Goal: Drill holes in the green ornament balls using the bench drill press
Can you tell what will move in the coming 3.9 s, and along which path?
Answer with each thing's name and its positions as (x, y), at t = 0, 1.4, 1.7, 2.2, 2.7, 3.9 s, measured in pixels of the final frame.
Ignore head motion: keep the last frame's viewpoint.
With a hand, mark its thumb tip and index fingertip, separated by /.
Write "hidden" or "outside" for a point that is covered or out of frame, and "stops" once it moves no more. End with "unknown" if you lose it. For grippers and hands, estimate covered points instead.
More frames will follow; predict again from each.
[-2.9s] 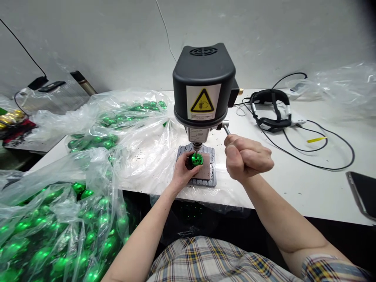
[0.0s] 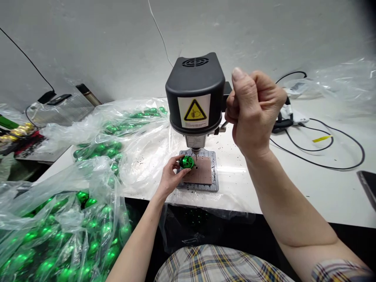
drill press feed lever: (226, 122) (227, 121) (226, 122) (227, 123) (225, 124) (223, 137)
green ornament ball: (187, 162) (193, 163) (193, 163) (198, 164) stops
left hand: (191, 169)/(185, 157) (197, 169)/(193, 155) (200, 169)/(190, 157) (205, 170)/(195, 159) stops
right hand: (236, 70)/(244, 107) (236, 71)/(243, 107) (236, 70)/(244, 107) (236, 74)/(245, 111) (235, 79)/(246, 114) (227, 158)/(237, 170)

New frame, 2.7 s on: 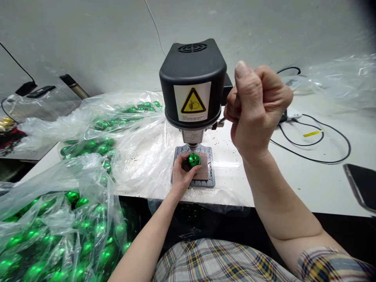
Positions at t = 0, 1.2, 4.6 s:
drill press feed lever: (224, 118) (222, 132) (219, 114)
clear plastic bag of green balls: (115, 129) (115, 129) (83, 104)
left hand: (201, 165)/(190, 156) (201, 165)/(191, 156) (8, 32)/(17, 58)
right hand: (238, 65)/(246, 107) (227, 153)/(235, 166) (224, 64)/(230, 98)

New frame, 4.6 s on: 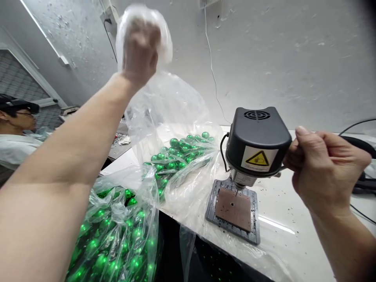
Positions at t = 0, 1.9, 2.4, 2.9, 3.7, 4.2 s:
clear plastic bag of green balls: (167, 133) hidden hidden (173, 156) (176, 154) (176, 154)

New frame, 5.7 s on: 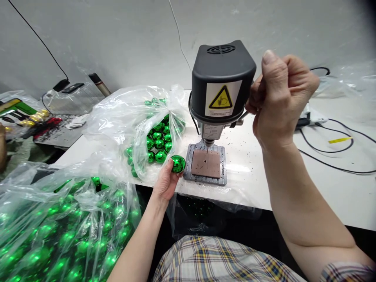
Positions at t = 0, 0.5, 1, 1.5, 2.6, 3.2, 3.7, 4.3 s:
drill press feed lever: (246, 114) (248, 114) (249, 113) (249, 113) (241, 125) (242, 126) (247, 117) (244, 117)
green ornament ball: (177, 164) (186, 157) (200, 154) (207, 157) (206, 158) (206, 158) hidden hidden
left hand: (172, 157)/(177, 159) (187, 157)/(186, 155) (205, 156)/(196, 149) (212, 164)/(205, 151) (214, 164)/(204, 153) (213, 163)/(203, 152) (203, 224)/(210, 211) (166, 157)/(164, 149)
right hand: (270, 56)/(269, 92) (271, 56)/(269, 90) (286, 43)/(273, 90) (280, 42)/(273, 90) (251, 131)/(265, 154) (256, 127)/(262, 152) (270, 61)/(274, 95) (270, 63)/(270, 100)

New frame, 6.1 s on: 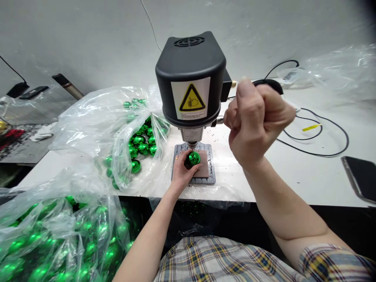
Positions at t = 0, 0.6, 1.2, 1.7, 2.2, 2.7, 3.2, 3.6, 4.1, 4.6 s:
drill press feed lever: (223, 121) (224, 129) (224, 111) (222, 113) (223, 114) (223, 113) (225, 113) (226, 111) (222, 118) (222, 130)
green ornament ball: (194, 158) (194, 158) (194, 190) hidden hidden hidden hidden hidden hidden hidden
green ornament ball: (153, 150) (153, 150) (153, 150) (153, 150) (154, 149) (149, 150) (185, 157) (193, 159) stops
left hand: (200, 164)/(193, 151) (200, 164)/(190, 154) (203, 194)/(193, 180) (202, 222)/(204, 213) (156, 155)/(157, 145) (141, 147)/(145, 143) (191, 163)/(182, 151) (198, 164)/(194, 151) (200, 164)/(190, 154) (200, 165)/(190, 154)
right hand: (243, 87)/(247, 129) (222, 147)/(240, 164) (234, 34)/(241, 84) (236, 44)/(238, 91) (236, 49)/(243, 94) (238, 50)/(243, 94) (241, 37)/(247, 90) (237, 42)/(246, 86) (243, 71)/(244, 119) (225, 145)/(242, 163)

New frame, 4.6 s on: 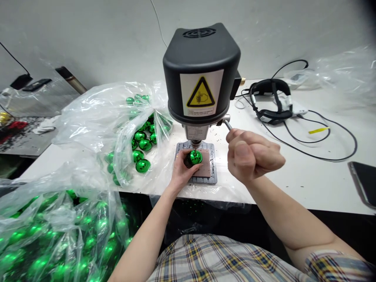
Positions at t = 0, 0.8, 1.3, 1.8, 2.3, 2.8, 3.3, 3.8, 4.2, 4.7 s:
drill press feed lever: (230, 128) (234, 113) (232, 115) (232, 114) (235, 111) (238, 108) (236, 107) (233, 108) (230, 120) (230, 128)
green ornament ball: (196, 157) (189, 177) hidden hidden hidden hidden hidden hidden hidden hidden
green ornament ball: (143, 166) (143, 166) (143, 166) (138, 162) (168, 159) (184, 154) (194, 156) stops
left hand: (202, 164)/(192, 152) (199, 183)/(187, 170) (191, 212)/(194, 206) (146, 160)/(143, 153) (164, 155)/(164, 152) (183, 153)/(179, 146) (196, 160)/(190, 148) (199, 163)/(191, 151) stops
right hand: (233, 144)/(249, 163) (254, 30)/(255, 84) (259, 41)/(262, 84) (256, 46)/(254, 93) (257, 39)/(253, 90) (267, 5)/(258, 81) (267, 5)/(256, 76) (253, 27)/(256, 85) (252, 107)/(252, 145) (229, 151)/(245, 165)

